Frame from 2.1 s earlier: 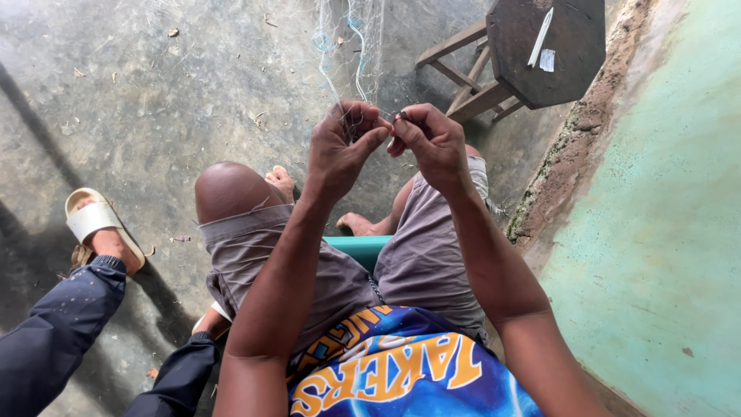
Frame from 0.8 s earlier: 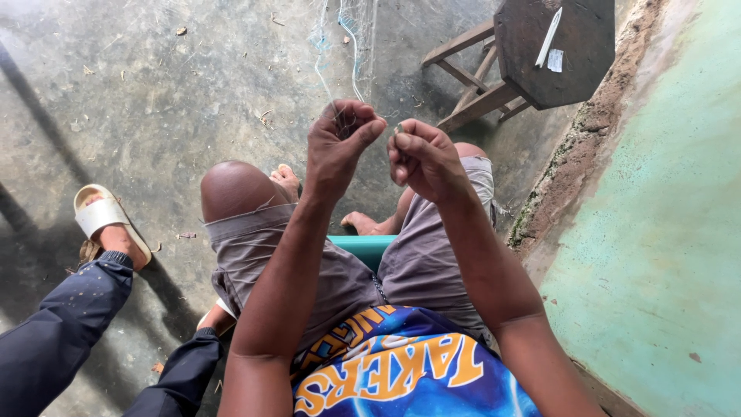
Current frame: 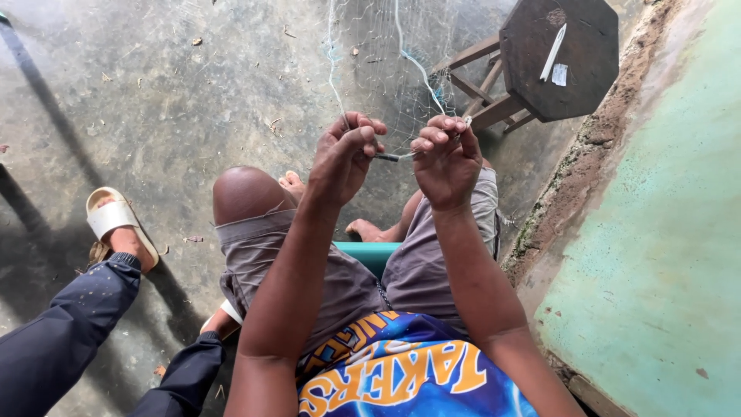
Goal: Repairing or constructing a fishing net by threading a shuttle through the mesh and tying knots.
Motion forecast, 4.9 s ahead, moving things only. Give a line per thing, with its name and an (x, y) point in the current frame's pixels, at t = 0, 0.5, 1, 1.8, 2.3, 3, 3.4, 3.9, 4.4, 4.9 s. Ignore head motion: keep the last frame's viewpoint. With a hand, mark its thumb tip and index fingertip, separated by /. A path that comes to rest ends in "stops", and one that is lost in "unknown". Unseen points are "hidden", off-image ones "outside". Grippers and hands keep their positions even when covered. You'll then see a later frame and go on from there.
fishing net with light blue rope: (382, 81) (380, 78) (355, 70) (354, 68) (356, 72) (355, 75) (353, 73) (330, 55) (353, 19) outside
small razor blade: hidden hidden (422, 118) (395, 129) (406, 126) (401, 124) (401, 138) (455, 134) (538, 88) (520, 60)
small white paper wrapper: (559, 74) (559, 74) (559, 74) (559, 74) (559, 74) (559, 74) (559, 74) (559, 74) (559, 74) (590, 75)
left hand: (370, 129)/(366, 123) (389, 137)/(373, 119) (389, 137)/(372, 122) (397, 136)/(377, 124) (397, 142)/(382, 127) (395, 142)/(380, 126) (391, 141)/(378, 127) (341, 121)/(321, 113) (320, 119)/(306, 108) (339, 98)/(333, 86)
right hand: (466, 129)/(462, 130) (455, 127)/(451, 128) (420, 128)/(423, 121) (393, 142)/(397, 134) (405, 130)/(402, 135) (404, 131)/(400, 134) (405, 143)/(402, 145) (443, 132)/(455, 114) (542, 92)/(549, 86) (566, 43)/(564, 46)

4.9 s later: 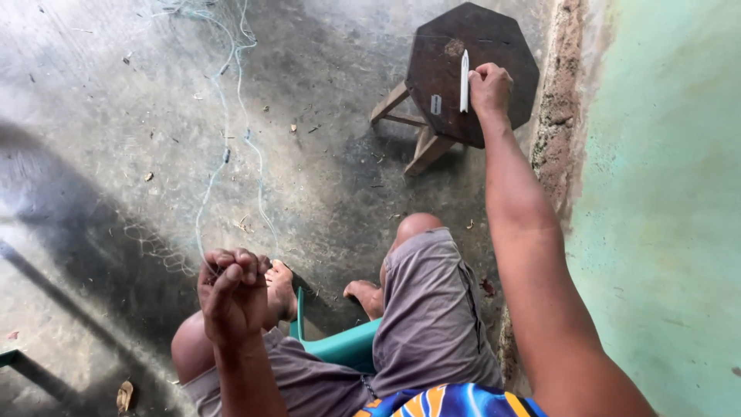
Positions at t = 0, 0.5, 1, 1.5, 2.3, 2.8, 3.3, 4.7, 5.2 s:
fishing net with light blue rope: (232, 145) (217, 160) (226, 167) (286, 194) (279, 179) (269, 189) (282, 194) (226, 187) (221, 186)
white netting shuttle: (464, 81) (482, 54) (347, 239) (411, 250) (411, 244) (415, 243) (427, 240) (371, 229) (363, 227)
small white paper wrapper: (503, 107) (535, 104) hidden hidden hidden hidden hidden hidden hidden
left hand: (240, 270)/(228, 265) (227, 270)/(221, 269) (270, 278)/(273, 282) (256, 253)/(257, 254) (250, 248)/(248, 246) (243, 250)/(234, 254) (283, 257)/(272, 237) (193, 265)/(198, 259) (186, 267)/(186, 264)
right hand: (474, 72)/(474, 74) (494, 26)/(504, 26) (350, 229)/(343, 227) (424, 238)/(416, 240) (423, 232)/(416, 232) (426, 230)/(418, 231) (439, 230)/(429, 231) (377, 213)/(368, 214) (370, 215)/(362, 216)

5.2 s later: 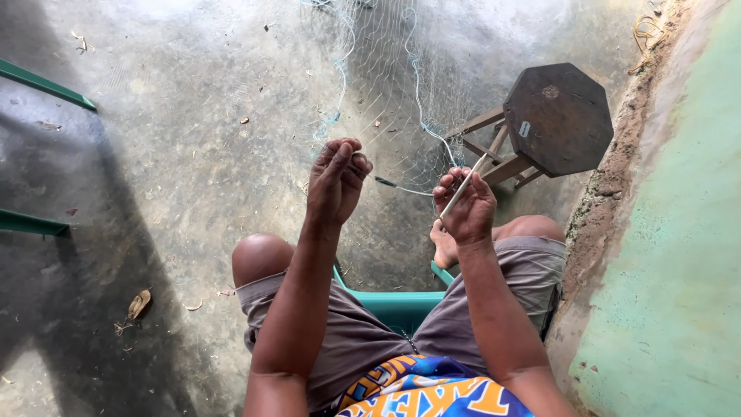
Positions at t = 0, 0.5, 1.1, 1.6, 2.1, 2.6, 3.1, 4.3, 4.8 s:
fishing net with light blue rope: (388, 102) (379, 101) (377, 86) (355, 66) (362, 67) (372, 72) (362, 74) (356, 100) (356, 101)
white netting shuttle: (463, 185) (457, 186) (439, 178) (401, 166) (394, 159) (385, 152) (383, 134) (413, 165) (396, 200)
left hand: (346, 147)/(348, 145) (345, 147)/(348, 146) (352, 158)/(358, 158) (352, 151)/(353, 152) (357, 153)/(358, 153) (366, 151)/(367, 150) (365, 148)/(365, 144) (368, 165)/(366, 155) (370, 166)/(367, 157)
right hand: (475, 175)/(468, 174) (468, 176)/(461, 175) (442, 166)/(442, 166) (395, 170)/(399, 161) (385, 158)/(389, 151) (384, 155)/(387, 153) (372, 137)/(374, 131) (400, 165)/(397, 167) (387, 186)/(379, 193)

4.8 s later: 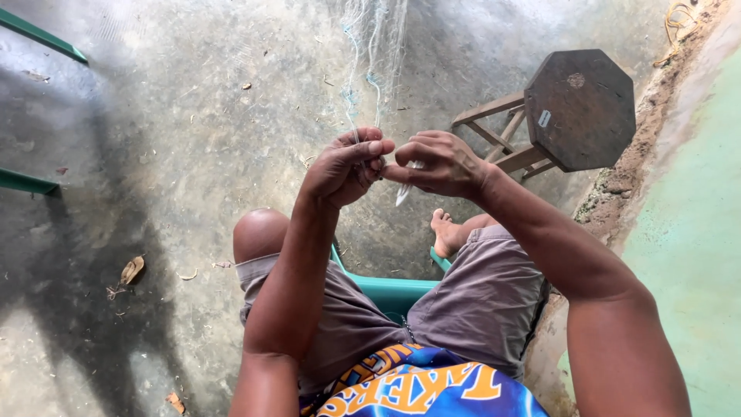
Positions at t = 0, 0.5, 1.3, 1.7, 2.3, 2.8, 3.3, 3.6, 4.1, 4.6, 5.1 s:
fishing net with light blue rope: (370, 72) (365, 64) (357, 76) (361, 75) (356, 66) (358, 65) (367, 64) stops
white netting shuttle: (406, 185) (435, 216) (442, 162) (419, 163) (427, 163) (442, 177) (456, 167) (524, 163) (402, 173) (448, 117) (487, 138)
right hand: (398, 170)/(388, 176) (395, 213)/(390, 218) (406, 161)/(406, 162) (390, 156)/(391, 156) (401, 156)/(400, 160) (412, 170)/(413, 171) (426, 165)/(426, 163) (538, 160)/(527, 132) (398, 168)/(395, 164) (442, 122)/(432, 104) (491, 134)/(471, 137)

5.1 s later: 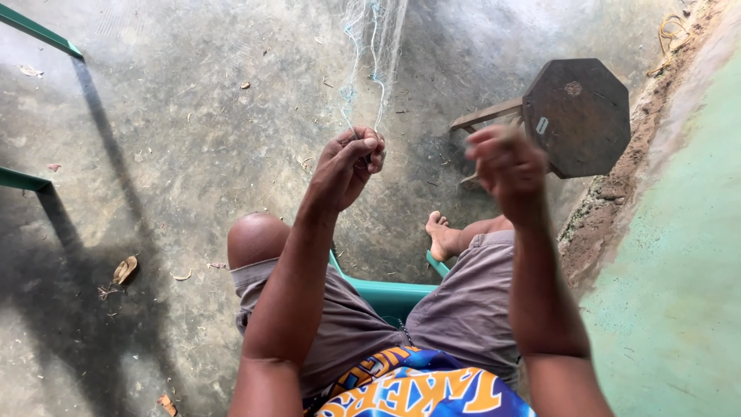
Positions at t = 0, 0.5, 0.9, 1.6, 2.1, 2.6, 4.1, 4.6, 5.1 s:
fishing net with light blue rope: (370, 72) (367, 68) (374, 70) (366, 76) (362, 79) (360, 76) (393, 66) (391, 70) (388, 72)
white netting shuttle: (492, 145) (505, 186) (550, 207) (474, 267) (491, 259) (597, 156) (429, 142) (427, 140) (420, 142)
left hand: (375, 142)/(374, 141) (373, 142)/(372, 142) (374, 143)/(371, 144) (364, 152)/(366, 141) (372, 149)/(358, 135) (380, 149)/(361, 139) (406, 143)/(391, 133) stops
right hand: (496, 142)/(476, 144) (491, 187)/(483, 190) (521, 203)/(512, 207) (445, 271)/(436, 274) (460, 258)/(451, 261) (538, 149)/(570, 170) (426, 144)/(431, 138) (426, 142)/(427, 139) (419, 143)/(421, 141)

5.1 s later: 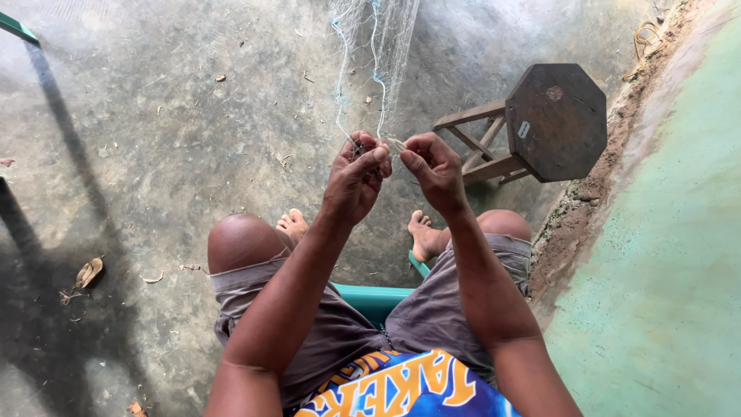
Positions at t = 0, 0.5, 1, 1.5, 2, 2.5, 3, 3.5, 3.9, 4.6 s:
fishing net with light blue rope: (370, 75) (373, 77) (372, 80) (370, 81) (367, 79) (367, 79) (363, 73) (355, 74) (348, 74) (361, 73)
white netting shuttle: (403, 148) (403, 148) (400, 148) (398, 148) (395, 146) (390, 145) (427, 170) (388, 171) (373, 186) (419, 186)
right hand: (402, 150)/(404, 148) (401, 149)/(403, 148) (400, 150)/(401, 149) (397, 150)/(399, 148) (395, 150)/(398, 148) (389, 147)/(394, 135) (422, 177)/(414, 159) (395, 173)/(401, 170) (378, 183)/(378, 180) (420, 196)/(404, 206)

